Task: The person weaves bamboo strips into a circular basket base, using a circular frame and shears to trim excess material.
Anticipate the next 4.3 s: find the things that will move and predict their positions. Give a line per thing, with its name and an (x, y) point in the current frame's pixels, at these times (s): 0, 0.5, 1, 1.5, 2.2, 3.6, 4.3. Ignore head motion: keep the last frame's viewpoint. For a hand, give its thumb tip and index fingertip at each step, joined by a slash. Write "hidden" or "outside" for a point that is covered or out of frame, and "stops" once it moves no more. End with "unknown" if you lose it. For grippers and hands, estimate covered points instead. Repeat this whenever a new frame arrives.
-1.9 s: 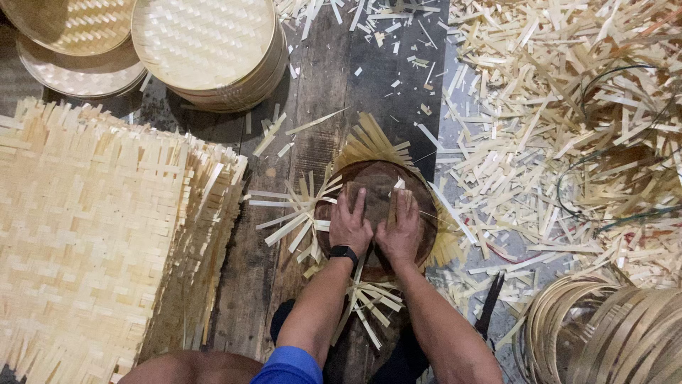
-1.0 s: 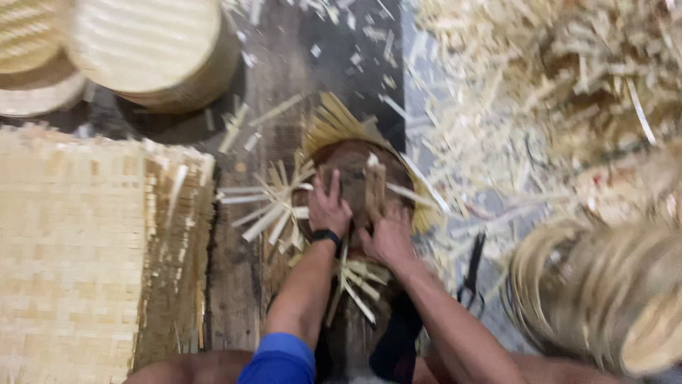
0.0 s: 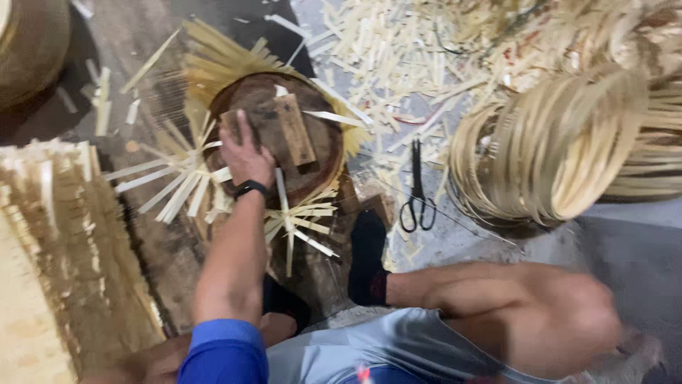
round wooden mold with two handles: (275, 139) (265, 137) (271, 138) (277, 134) (289, 128) (297, 131) (297, 138)
black shears: (417, 192) (417, 192) (417, 192) (417, 192) (434, 186) (364, 101) (348, 100)
round woven bamboo tray: (275, 141) (265, 139) (270, 141) (276, 136) (288, 130) (297, 133) (297, 139)
left hand: (263, 151)/(239, 112) (259, 149)/(227, 112) (268, 152)/(235, 110) (272, 151)/(240, 108) (326, 140)/(280, 118) (316, 167)/(310, 116) (292, 163)/(311, 132)
right hand: (475, 282)/(474, 279) (489, 297)/(486, 295) (480, 278)/(477, 278) (462, 257)/(460, 255) (427, 219)/(423, 216) (374, 119)/(392, 106) (364, 107)/(377, 111)

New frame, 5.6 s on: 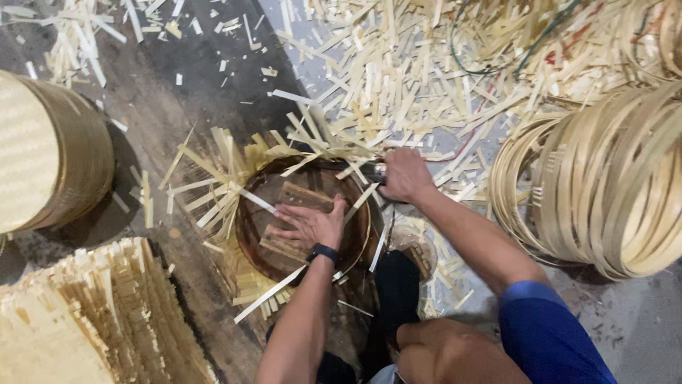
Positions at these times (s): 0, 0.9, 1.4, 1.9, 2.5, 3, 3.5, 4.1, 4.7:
round wooden mold with two handles: (304, 219) (297, 222) (300, 222) (300, 220) (300, 221) (300, 221) (301, 227) (299, 228) (300, 235)
black shears: (370, 170) (369, 166) (369, 170) (383, 172) (350, 164) (349, 166) (346, 167) (344, 168) (334, 171)
round woven bamboo tray: (304, 220) (297, 223) (300, 223) (301, 221) (300, 222) (300, 223) (301, 228) (300, 229) (300, 236)
left hand: (343, 198)/(278, 206) (347, 242)/(297, 199) (342, 247)/(307, 204) (317, 243)/(315, 212) (306, 254)/(318, 223) (302, 256)/(322, 234) (338, 206)/(277, 216) (342, 228)/(275, 212) (340, 256)/(288, 211)
right hand: (385, 184)/(399, 169) (393, 182)/(402, 166) (386, 184)/(401, 167) (382, 179)/(378, 157) (356, 172)/(372, 154) (361, 177)/(381, 165) (362, 182)/(380, 164) (367, 181)/(382, 163) (354, 182)/(366, 155)

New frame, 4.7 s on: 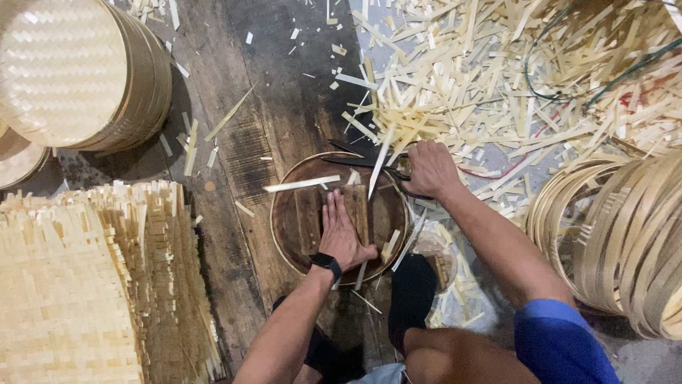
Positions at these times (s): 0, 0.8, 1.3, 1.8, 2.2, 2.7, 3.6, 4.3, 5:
round wooden mold with two handles: (340, 218) (330, 221) (329, 222) (336, 224) (333, 224) (331, 224) (328, 209) (320, 214) (301, 256)
black shears: (382, 163) (395, 157) (391, 163) (462, 142) stops
round woven bamboo tray: (340, 219) (325, 222) (323, 221) (339, 215) (339, 212) (328, 224) (313, 231) (292, 244) (332, 217)
left hand: (374, 248)/(334, 192) (342, 263)/(344, 203) (333, 258)/(348, 207) (356, 155)/(352, 147) (362, 168)/(352, 167) (281, 188)/(276, 189) (284, 254)/(280, 252) (278, 251)/(284, 252) (288, 259)/(293, 261)
right hand: (402, 179)/(421, 154) (419, 175)/(432, 170) (415, 180)/(431, 171) (426, 199)/(432, 197) (394, 212)/(398, 215) (395, 230)/(398, 229) (393, 218)/(395, 217) (344, 261)/(339, 222) (323, 300)/(326, 260)

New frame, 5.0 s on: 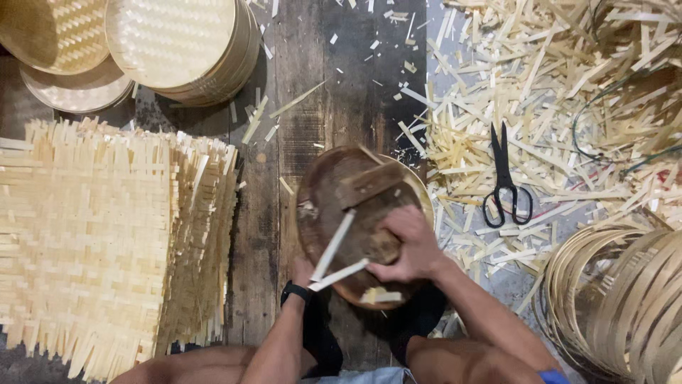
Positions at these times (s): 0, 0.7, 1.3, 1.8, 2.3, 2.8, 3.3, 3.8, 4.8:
round wooden mold with two handles: (362, 226) (416, 228) (361, 196) (361, 196) hidden hidden hidden hidden hidden
round woven bamboo tray: (384, 208) (333, 21) stops
square woven bamboo mat: (80, 247) (80, 247) (80, 247) (97, 230) (369, 168) (364, 182) (362, 178) stops
left hand: (315, 247)/(318, 252) (357, 182)/(374, 189) (210, 220)/(164, 212) (110, 237)/(116, 233) (370, 277)/(375, 257) (343, 220)/(303, 196) (344, 221)/(306, 196) (359, 248)/(350, 205) (360, 264)/(368, 220)
right hand: (372, 270)/(381, 237) (431, 242)/(436, 226) (450, 198)/(454, 196) (468, 209)/(464, 209) (465, 203)/(447, 202) (437, 221)/(462, 208) (411, 220)/(433, 199) (410, 214)/(431, 191) (403, 262)/(398, 230)

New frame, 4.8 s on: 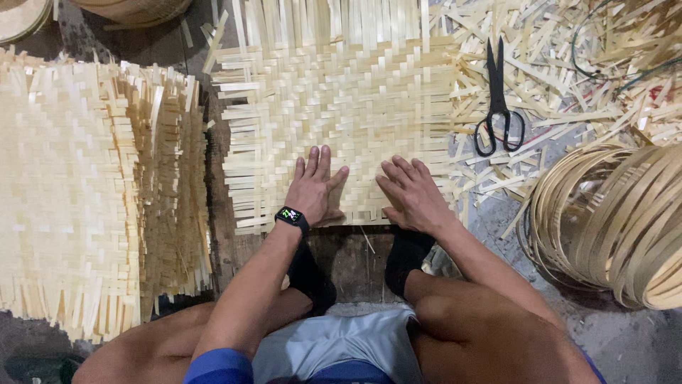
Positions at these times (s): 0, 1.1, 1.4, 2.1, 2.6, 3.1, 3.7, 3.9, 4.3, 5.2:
square woven bamboo mat: (339, 117) (344, 115) (343, 113) (343, 113) (343, 113) (343, 113) (343, 113) (343, 113) (343, 113) (352, 125)
thin bamboo hoop: hidden outside (495, 143) (364, 145) (339, 127) (340, 128) (346, 129) (345, 127) (341, 135) (351, 125)
left hand: (341, 216)/(347, 168) (362, 194)/(345, 150) (295, 37)/(344, 43) (248, 117)/(260, 139) (261, 135)/(257, 128) (272, 141)/(268, 139) (278, 144)/(275, 143) (276, 140)/(272, 139) (283, 119)/(271, 105) (334, 51)/(330, 68)
right hand: (386, 210)/(380, 177) outside outside/(678, 211) (491, 94)/(484, 74) (416, 123)/(420, 109) (414, 125)/(418, 117) (421, 128)/(425, 121) (421, 127)/(425, 123) (362, 170)/(378, 134) (353, 48)/(355, 56)

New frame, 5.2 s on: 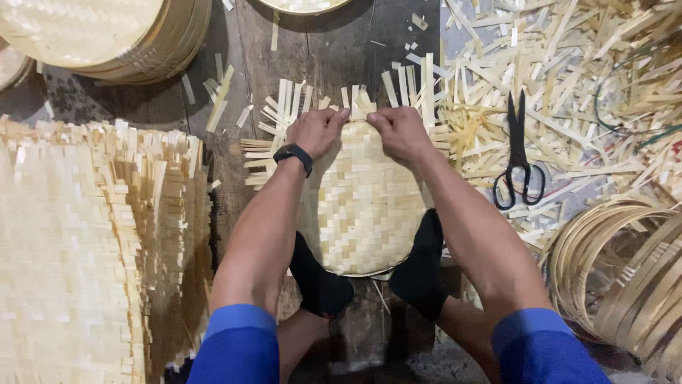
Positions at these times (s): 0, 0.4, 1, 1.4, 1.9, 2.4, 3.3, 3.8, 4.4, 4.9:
round wooden mold with two handles: hidden hidden hidden hidden hidden hidden hidden hidden (397, 208) (378, 201)
square woven bamboo mat: (364, 194) (363, 199) (359, 207) (358, 210) (364, 213) (363, 205) (369, 217) (355, 203) (398, 227) (378, 214)
thin bamboo hoop: (364, 198) (363, 203) (363, 208) (363, 211) (364, 216) (365, 209) (369, 220) (355, 205) (401, 213) (380, 204)
left hand: (345, 113)/(338, 126) (345, 116)/(334, 132) (298, 107)/(301, 103) (287, 165)/(293, 187) (284, 161)/(295, 165) (286, 166)/(282, 170) (279, 201)/(263, 194) (272, 182)/(277, 177) (272, 196)/(295, 169) (361, 205)/(311, 186)
right hand: (370, 117)/(370, 122) (416, 134)/(413, 148) (331, 113)/(336, 121) (302, 141)/(334, 146) (329, 291)/(320, 259) (363, 273)/(370, 256) (483, 203)/(467, 213) (418, 197)/(436, 185) (494, 220)/(482, 196) (490, 173)/(499, 161)

